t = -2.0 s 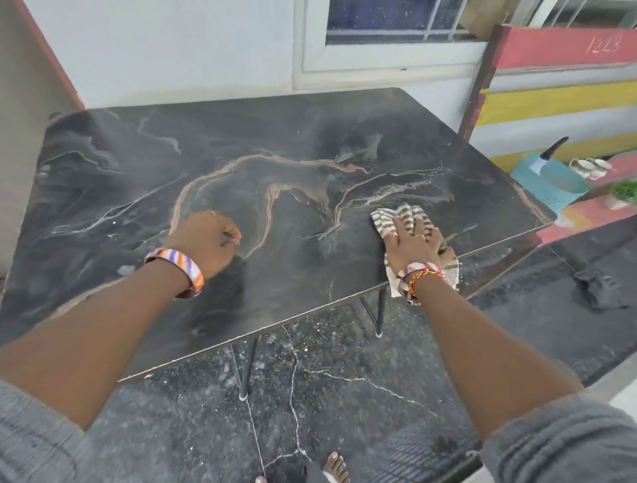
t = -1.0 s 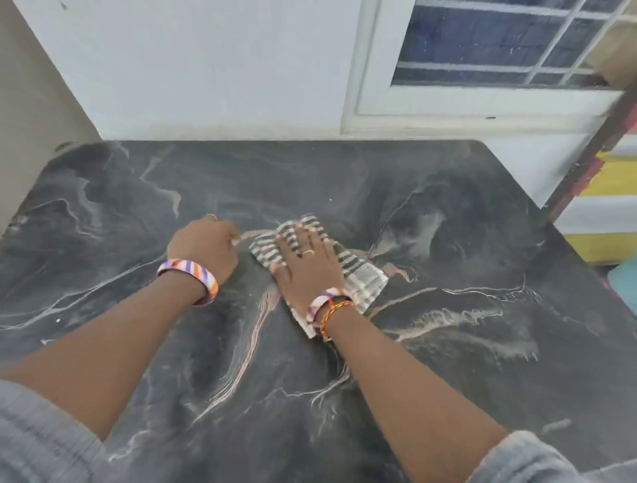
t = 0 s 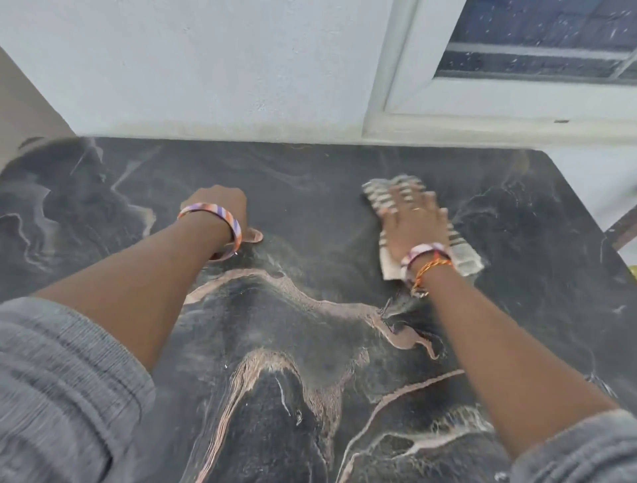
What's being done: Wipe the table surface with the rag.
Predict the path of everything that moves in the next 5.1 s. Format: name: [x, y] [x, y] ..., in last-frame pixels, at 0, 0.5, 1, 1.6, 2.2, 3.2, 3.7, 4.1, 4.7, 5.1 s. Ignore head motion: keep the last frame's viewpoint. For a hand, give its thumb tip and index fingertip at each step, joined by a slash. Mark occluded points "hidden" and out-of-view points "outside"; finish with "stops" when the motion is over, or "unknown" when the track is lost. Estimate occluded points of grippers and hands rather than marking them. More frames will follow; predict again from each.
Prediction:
checkered rag: [418, 229] [282, 188] [406, 179] [167, 171] [59, 166] [171, 277] [337, 355] outside outside outside
left hand: [261, 234]/[228, 231] [250, 238]/[225, 231] [265, 231]/[227, 221] [56, 185]/[64, 181] outside [50, 280]/[66, 272] [40, 364]/[61, 340] outside outside outside
right hand: [390, 208]/[394, 182] [248, 174]/[243, 150] [376, 156]/[388, 141] [119, 161]/[125, 136] [3, 170]/outside [123, 263]/[143, 226] [300, 330]/[324, 293] outside/[31, 463] outside outside

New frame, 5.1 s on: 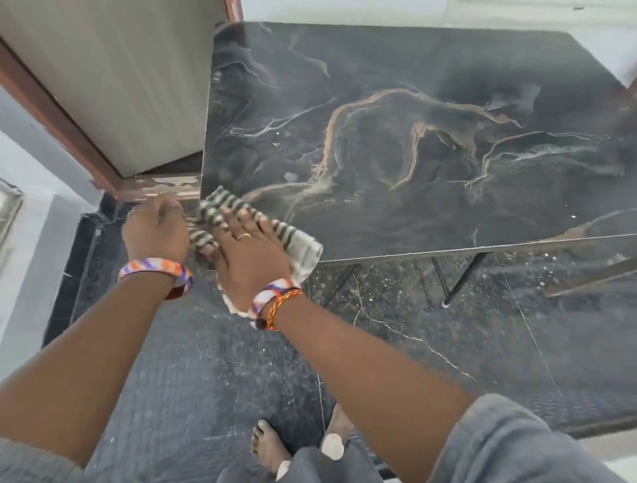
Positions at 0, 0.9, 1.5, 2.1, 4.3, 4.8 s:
checkered rag: [257, 249] [376, 215] [270, 145] [345, 91] [226, 66] [225, 118]
left hand: [167, 201]/[174, 210] [196, 168]/[191, 181] [194, 148]/[196, 175] [192, 141]/[204, 174] [183, 138]/[209, 170] [180, 148]/[194, 166]
right hand: [208, 243]/[205, 215] [334, 204]/[376, 188] [242, 147]/[234, 124] [318, 83]/[328, 69] [199, 66]/[206, 68] [189, 116]/[192, 119]

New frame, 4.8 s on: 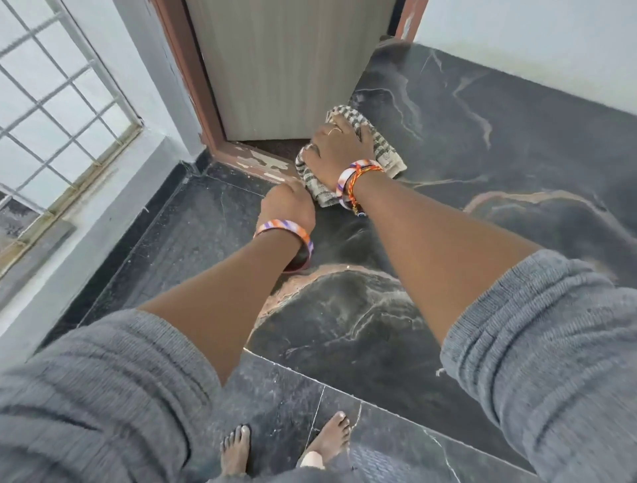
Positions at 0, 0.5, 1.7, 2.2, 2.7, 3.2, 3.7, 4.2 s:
checkered rag: [348, 155] [310, 252] [339, 293] outside [442, 401] outside outside outside
left hand: [287, 181]/[292, 198] [225, 207]/[239, 221] [283, 223]/[274, 237] [384, 288]/[384, 284] [425, 304]/[422, 304] outside/[626, 407] outside outside
right hand: [312, 143]/[314, 142] [259, 245]/[266, 213] [286, 268]/[312, 227] outside [411, 376]/[469, 363] outside outside outside

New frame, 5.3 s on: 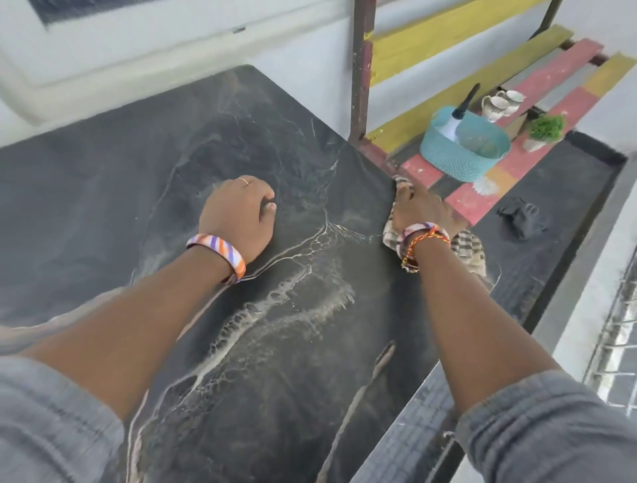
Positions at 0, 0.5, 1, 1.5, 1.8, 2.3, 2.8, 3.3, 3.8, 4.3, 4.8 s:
checkered rag: [430, 229] [400, 199] [293, 106] [195, 107] [32, 197] [93, 243] [166, 298] [351, 329] outside outside outside
left hand: [267, 200]/[267, 193] [253, 170]/[250, 163] [204, 112]/[199, 106] [92, 140]/[85, 132] outside [82, 238]/[86, 202] [8, 370]/[9, 328] outside outside outside outside
right hand: [408, 187]/[413, 186] [374, 150]/[378, 166] [271, 71]/[280, 84] [150, 104]/[141, 86] outside unknown

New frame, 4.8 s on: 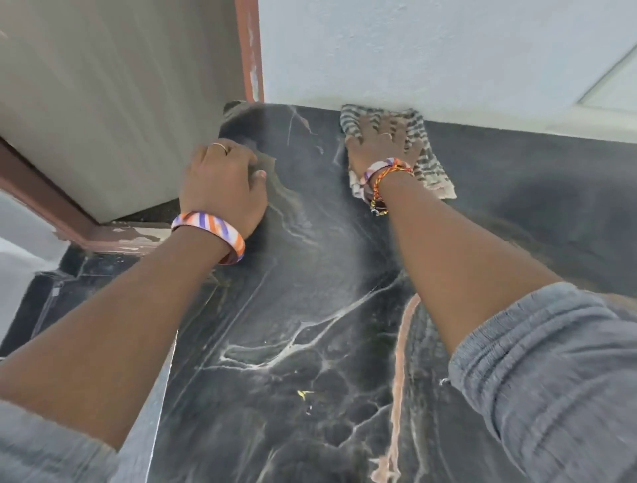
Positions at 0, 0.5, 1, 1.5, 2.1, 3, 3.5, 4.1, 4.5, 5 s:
checkered rag: [394, 152] [269, 182] outside outside outside outside outside outside outside outside
left hand: [257, 166]/[246, 159] [187, 235]/[192, 215] outside outside outside outside unknown
right hand: [355, 134]/[369, 110] [221, 201]/[205, 169] outside outside outside outside unknown

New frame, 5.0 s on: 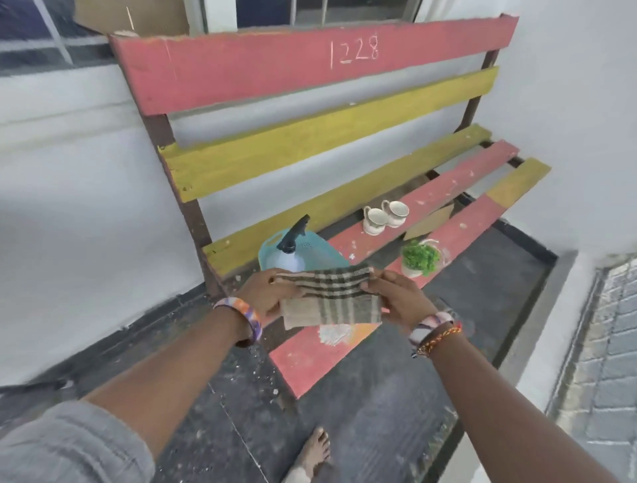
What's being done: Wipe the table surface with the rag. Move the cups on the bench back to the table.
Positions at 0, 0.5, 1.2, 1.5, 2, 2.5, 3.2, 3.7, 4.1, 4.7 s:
checkered rag: [329, 297] [326, 279] [318, 300] [316, 300] [298, 305] stops
white cup: [375, 221] [375, 221] [375, 221] [375, 221] [375, 221] [375, 221] [375, 221] [375, 221] [372, 220] [391, 213]
white cup: [396, 213] [396, 213] [396, 213] [396, 213] [396, 213] [396, 213] [396, 213] [396, 213] [390, 212] [414, 200]
left hand: [304, 296]/[302, 286] [306, 277]/[304, 261] [307, 299]/[301, 303] [299, 306]/[299, 310] [369, 261]/[367, 269] [417, 256]/[414, 256] [382, 202]/[381, 199] [383, 221]/[374, 208] [382, 225]/[360, 216] [399, 220]/[372, 205]
right hand: [358, 288]/[360, 283] [349, 262]/[345, 248] [334, 286]/[326, 286] [325, 286]/[328, 288] [387, 255]/[380, 261] [466, 264]/[460, 267] [410, 208]/[382, 198] [395, 215]/[378, 201] [382, 212]/[394, 206] [407, 205]/[417, 198]

